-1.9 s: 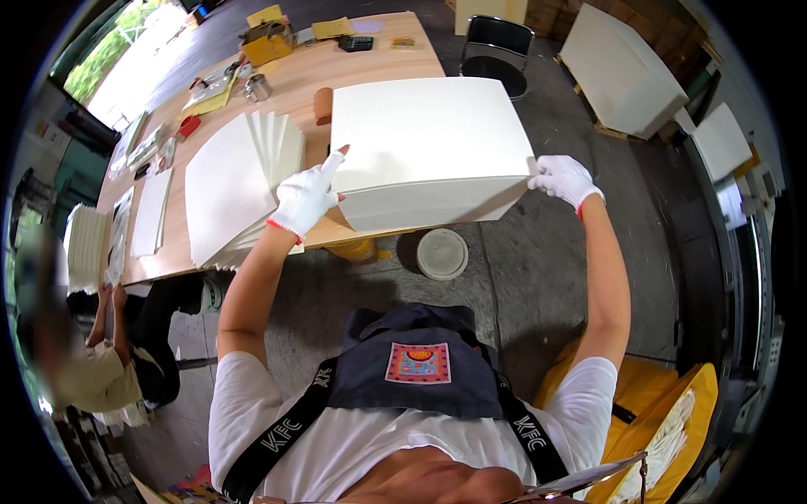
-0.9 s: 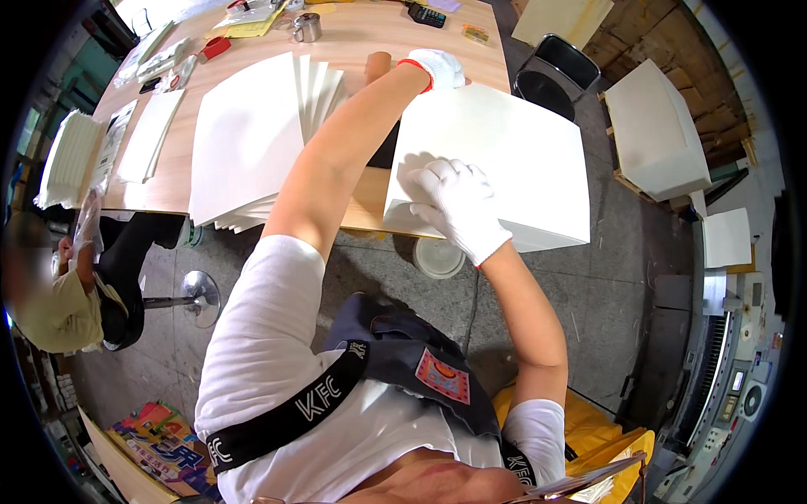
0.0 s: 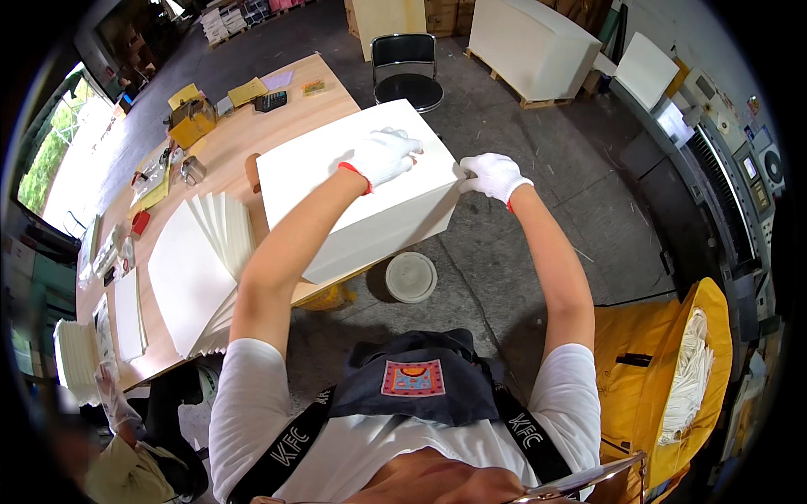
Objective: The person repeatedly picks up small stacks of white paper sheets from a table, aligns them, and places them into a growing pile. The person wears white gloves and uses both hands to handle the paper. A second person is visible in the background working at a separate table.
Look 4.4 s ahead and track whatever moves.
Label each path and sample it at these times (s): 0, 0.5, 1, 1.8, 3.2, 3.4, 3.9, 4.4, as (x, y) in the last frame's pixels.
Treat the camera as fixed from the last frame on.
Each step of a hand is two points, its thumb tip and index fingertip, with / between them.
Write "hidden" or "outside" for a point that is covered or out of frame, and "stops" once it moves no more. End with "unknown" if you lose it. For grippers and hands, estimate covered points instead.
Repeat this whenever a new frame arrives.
left hand: (411, 164)/(414, 153) (420, 173)/(417, 162) (418, 172)/(422, 157) (421, 172)/(427, 157) (425, 175)/(428, 165) (429, 181)/(426, 168) (425, 184)/(438, 164) (423, 172)/(428, 157)
right hand: (462, 188)/(470, 177) (447, 177)/(467, 181) (442, 143)/(444, 161) (448, 148)/(447, 159) (449, 148)/(447, 159) (449, 149)/(447, 158) (468, 149)/(469, 163) (444, 173)/(460, 171)

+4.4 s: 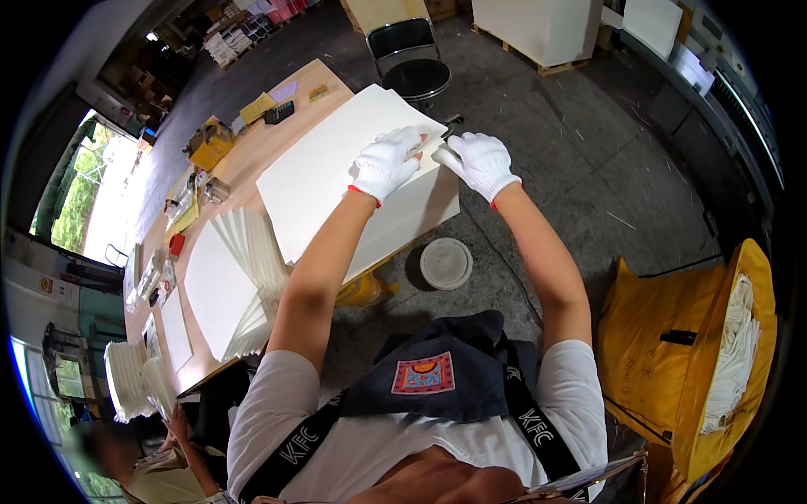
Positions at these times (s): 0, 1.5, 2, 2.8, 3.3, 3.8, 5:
right hand: (438, 155)/(457, 150) (440, 134)/(444, 142) (440, 151)/(459, 155) (438, 132)/(441, 144) (437, 131)/(444, 146) (451, 128)/(459, 144) (440, 132)/(445, 142)

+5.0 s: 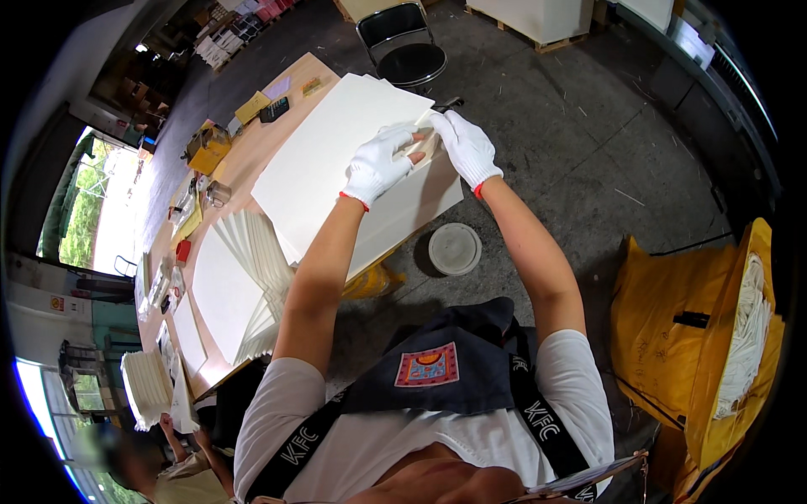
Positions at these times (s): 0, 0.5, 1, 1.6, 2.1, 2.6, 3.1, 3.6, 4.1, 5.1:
batch of white paper sheets: (333, 154) (331, 155) (332, 155) (333, 155) (334, 154) (332, 154) (333, 153) (337, 156) (358, 189) (194, 285)
left hand: (417, 156)/(417, 135) (417, 152)/(420, 134) (416, 151)/(420, 136) (420, 156)/(423, 138) (414, 155)/(425, 140) (414, 155)/(427, 139) (419, 157)/(429, 136) (362, 241)/(365, 236) (340, 268)/(346, 251) (227, 335)/(223, 331)
right hand: (435, 118)/(442, 127) (434, 120)/(442, 129) (435, 119)/(442, 128) (437, 119)/(442, 126) (438, 117)/(441, 130) (439, 136)/(449, 131) (450, 119)/(457, 118) (361, 172)/(355, 177) (408, 203)/(409, 201) (235, 294)/(248, 293)

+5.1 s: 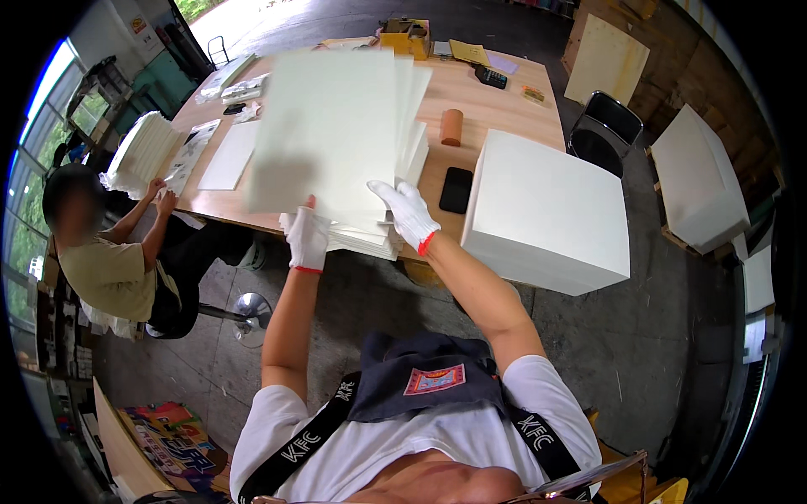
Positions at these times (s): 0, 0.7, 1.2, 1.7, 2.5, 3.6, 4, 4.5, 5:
batch of white paper sheets: (330, 132) (351, 163) (359, 168) stops
left hand: (312, 204)/(307, 195) (336, 224)/(332, 217) (529, 260)/(544, 245) (594, 239)/(598, 233) (600, 250)/(607, 237) (602, 257)/(609, 243) (604, 254)/(612, 242) (602, 258)/(603, 244) (599, 260)/(618, 256)
right hand: (376, 186)/(380, 196) (398, 201)/(391, 205) (628, 282)/(626, 281) (613, 256)/(626, 264) (633, 246)/(624, 246) (627, 244)/(623, 245) (627, 246)/(625, 243) (629, 244)/(623, 247) (642, 258)/(635, 265)

